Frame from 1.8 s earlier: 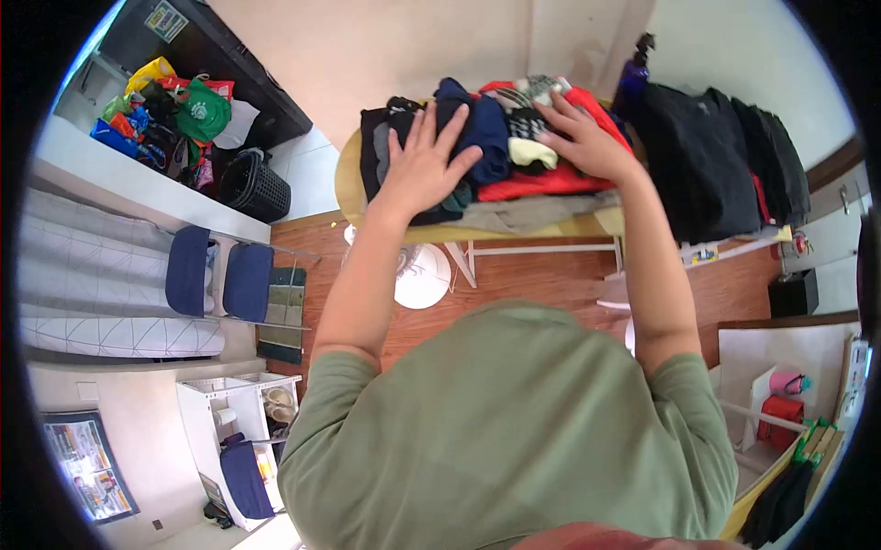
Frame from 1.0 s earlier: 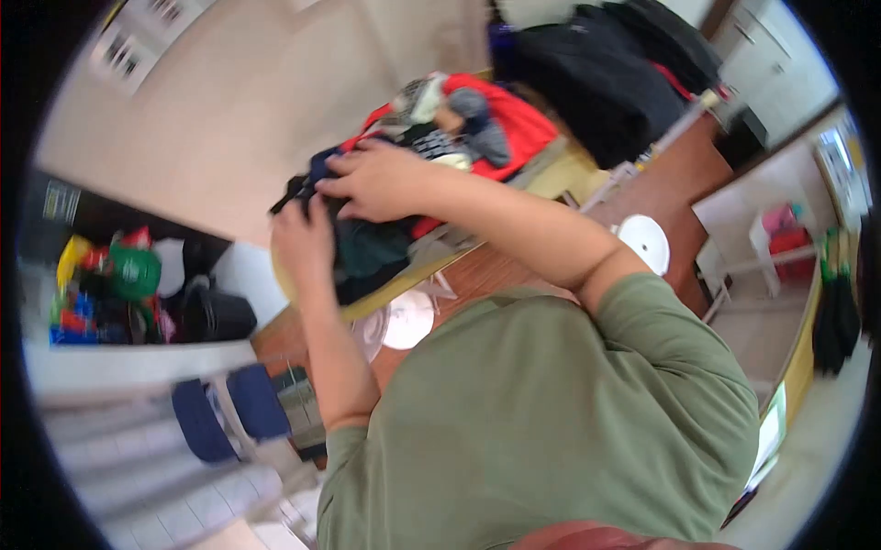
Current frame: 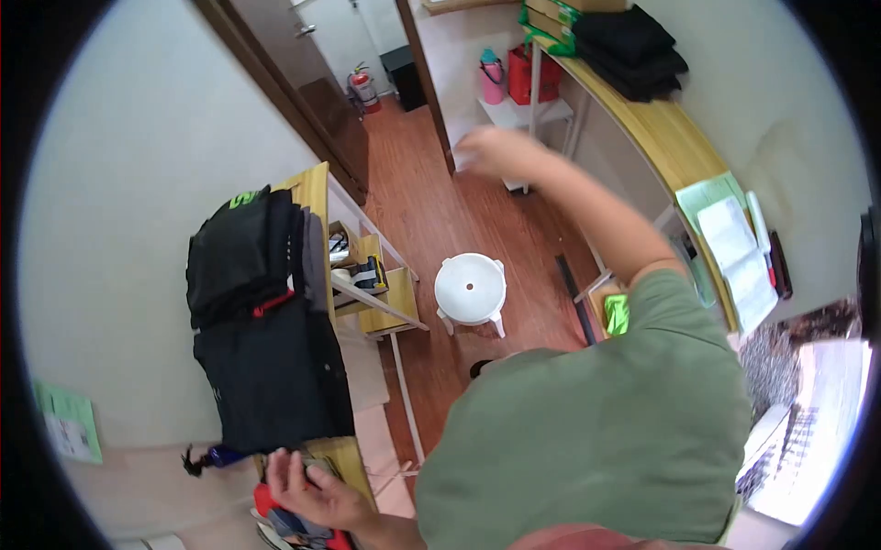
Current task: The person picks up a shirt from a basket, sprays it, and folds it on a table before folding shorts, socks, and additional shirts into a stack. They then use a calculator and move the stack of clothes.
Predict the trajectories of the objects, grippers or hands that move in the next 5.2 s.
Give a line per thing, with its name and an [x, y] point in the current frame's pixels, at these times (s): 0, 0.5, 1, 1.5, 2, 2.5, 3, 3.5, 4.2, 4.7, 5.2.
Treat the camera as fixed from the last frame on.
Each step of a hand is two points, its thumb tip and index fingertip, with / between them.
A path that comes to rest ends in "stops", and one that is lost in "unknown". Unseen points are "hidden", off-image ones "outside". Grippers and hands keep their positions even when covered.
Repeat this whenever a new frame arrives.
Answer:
long folded black pants: [626, 34] [617, 32] [624, 7] [525, 138] outside [297, 540] stops
folded black garment: hidden hidden [654, 100] [654, 100] [654, 100] [654, 100] [654, 100] [644, 47] [609, 65] [422, 461] outside
left hand: [305, 470]/[293, 456] [425, 337]/[421, 323] [479, 220]/[479, 208] [447, 251]/[458, 206] outside outside outside [311, 500]/[273, 497] [573, 161]/[589, 160] [388, 465]/[392, 407] outside
right hand: [467, 168]/[457, 152] [645, 23]/[672, 30] outside outside [178, 490]/[183, 478] outside [352, 511]/[332, 504] [591, 65]/[604, 51] [631, 49]/[604, 38] [464, 380]/[408, 345] outside

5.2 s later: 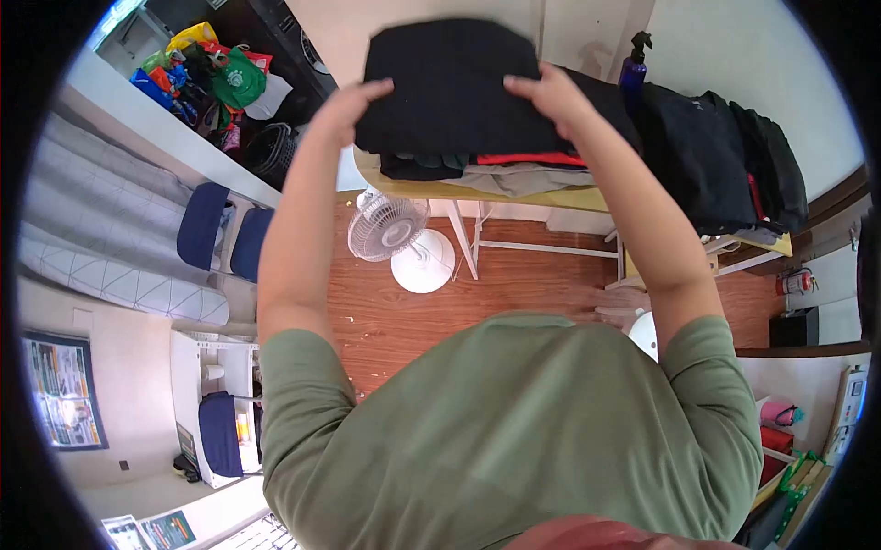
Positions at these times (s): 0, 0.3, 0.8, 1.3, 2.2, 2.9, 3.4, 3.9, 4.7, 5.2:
folded blue-gray pants: [760, 531] [760, 531] [760, 531] [768, 534] [738, 356] [559, 108] [592, 113] stops
folded black shorts: hidden hidden hidden hidden [759, 525] [759, 525] [759, 525] [765, 535] [810, 467] [751, 343]
left hand: [386, 75]/[395, 84] [399, 52]/[374, 34] [472, 81]/[469, 54] [735, 186]/[736, 144] [727, 311]/[734, 329] [516, 83]/[477, 48] [537, 95]/[538, 65] [662, 157]/[650, 130] [768, 426]/[757, 447] [711, 261]/[724, 257]
right hand: [508, 72]/[517, 62] [486, 94]/[516, 54] [672, 279]/[672, 240] [761, 517]/[763, 529] [743, 438]/[759, 395] [597, 111]/[625, 87] [573, 154]/[567, 121] [775, 507]/[766, 518] [771, 488]/[775, 482] [756, 353]/[766, 323]

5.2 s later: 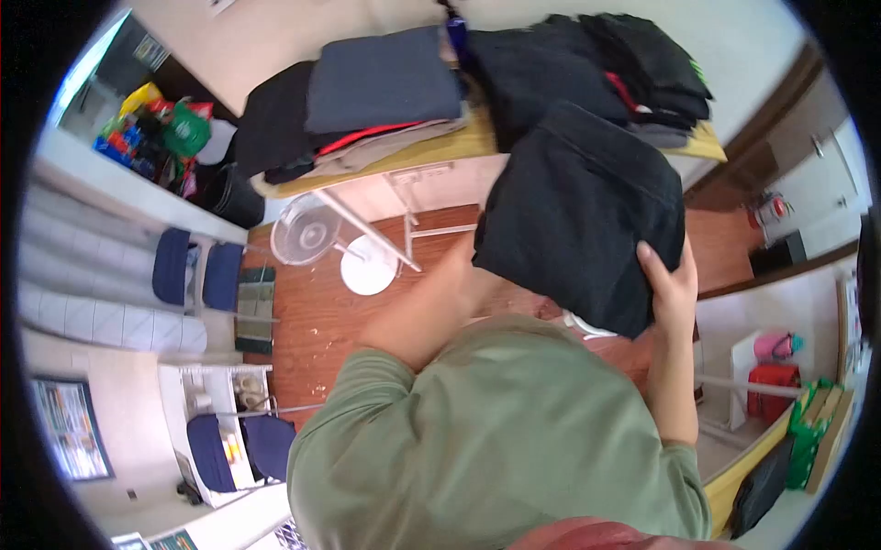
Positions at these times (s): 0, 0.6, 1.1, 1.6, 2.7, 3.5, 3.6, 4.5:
folded black shorts: [581, 217] [280, 81] [346, 72] [346, 72] [346, 72] hidden hidden hidden
dark gray jeans: [761, 488] [761, 488] [761, 488] hidden [801, 378] [287, 73] [319, 97] [297, 89]
left hand: [516, 152]/[546, 146] [287, 57]/[274, 39] [324, 69]/[321, 48] unknown
right hand: [643, 246]/[657, 211] [308, 79]/[326, 39] [453, 162]/[450, 135] unknown

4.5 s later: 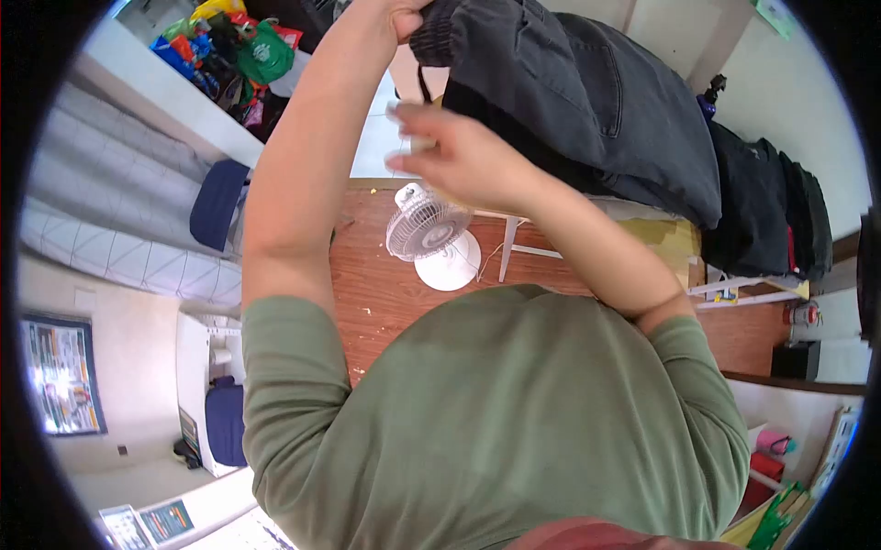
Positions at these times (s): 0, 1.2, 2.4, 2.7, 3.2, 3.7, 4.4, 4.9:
folded black shirts with small logo: [746, 199] [746, 199] [746, 199] [746, 198] [787, 248] [616, 67] [582, 98] [577, 88]
folded plain black shirts: hidden hidden hidden [778, 223] [778, 223] [778, 223] [778, 223] [758, 219]
left hand: outside [635, 146]/[635, 96] [749, 257]/[742, 265] [751, 209]/[748, 226] [783, 218]/[782, 229] outside [614, 102]/[615, 61] [751, 191]/[755, 176]
right hand: [404, 158]/[403, 121] [632, 102]/[631, 80] [764, 259]/[768, 232] [774, 235]/[778, 211] [828, 301]/[823, 268] [744, 58]/[708, 40] [651, 115]/[655, 81] [743, 245]/[746, 223]

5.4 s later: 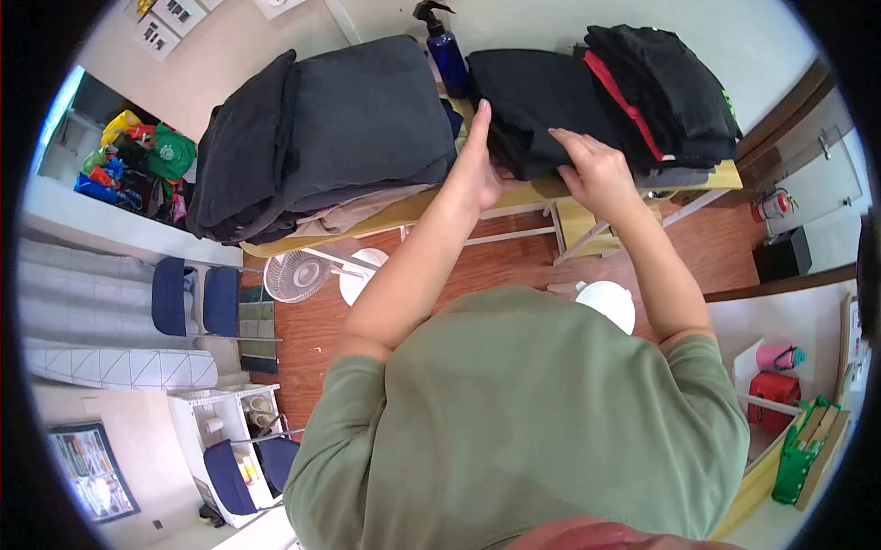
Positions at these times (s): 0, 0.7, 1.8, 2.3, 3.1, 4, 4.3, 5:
folded plain black shirts: [537, 107] [528, 129] [351, 100] stops
folded black shirts with green logo: [668, 85] [668, 85] [668, 85] [668, 85] [670, 87] [675, 66] [635, 25] [228, 151]
left hand: [491, 107]/[521, 126] [426, 92]/[447, 86] [251, 123]/[262, 103] [224, 125]/[214, 96] [637, 139]/[639, 142] [673, 52]/[685, 59] outside [188, 149]/[205, 146]
right hand: [564, 174]/[553, 139] [653, 127]/[605, 114] [258, 135]/[274, 98] [282, 123]/[292, 95] [706, 134]/[703, 103] [707, 115]/[699, 88] [751, 110]/[711, 85] [237, 113]/[266, 81]

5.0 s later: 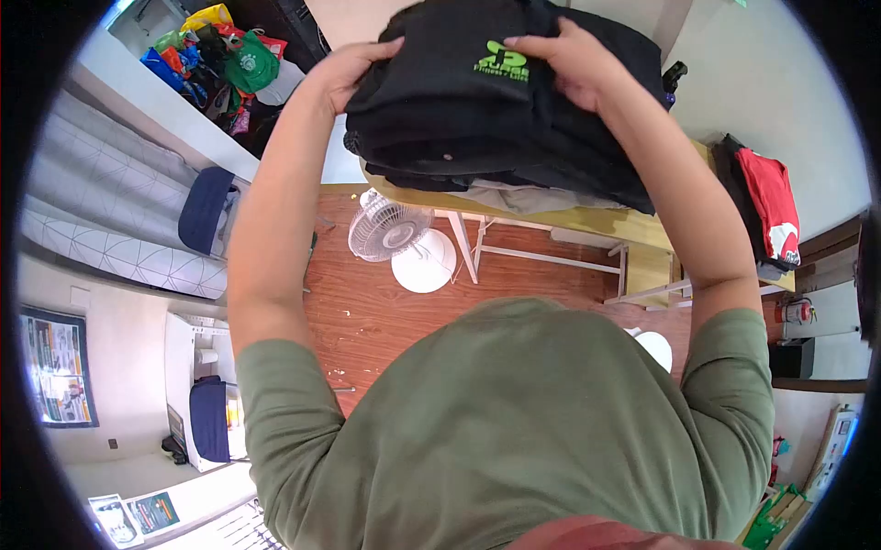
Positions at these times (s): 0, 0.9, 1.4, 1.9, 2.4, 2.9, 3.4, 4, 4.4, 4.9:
folded black shirts with green logo: [468, 69] [492, 52] stops
folded shirts with red printed shirt on top: [771, 203] [771, 203] [771, 203] [787, 211] [787, 194] [783, 194] [591, 75] [589, 52] [600, 75] [600, 75]
left hand: [401, 37]/[414, 47] [560, 2]/outside [777, 229]/[782, 210] [784, 242]/[776, 227] [777, 178]/[783, 216] [794, 180]/[794, 181] outside [495, 31]/[467, 17] outside [776, 234]/[783, 228]
right hand: [511, 39]/[529, 28] [763, 217]/[764, 195] [775, 257]/[779, 240] [779, 249]/[785, 230] [799, 236]/[803, 213] [820, 243]/[799, 224] [664, 84]/[664, 70] [536, 50]/[521, 19] [739, 130]/[727, 99] [771, 264]/[774, 243]

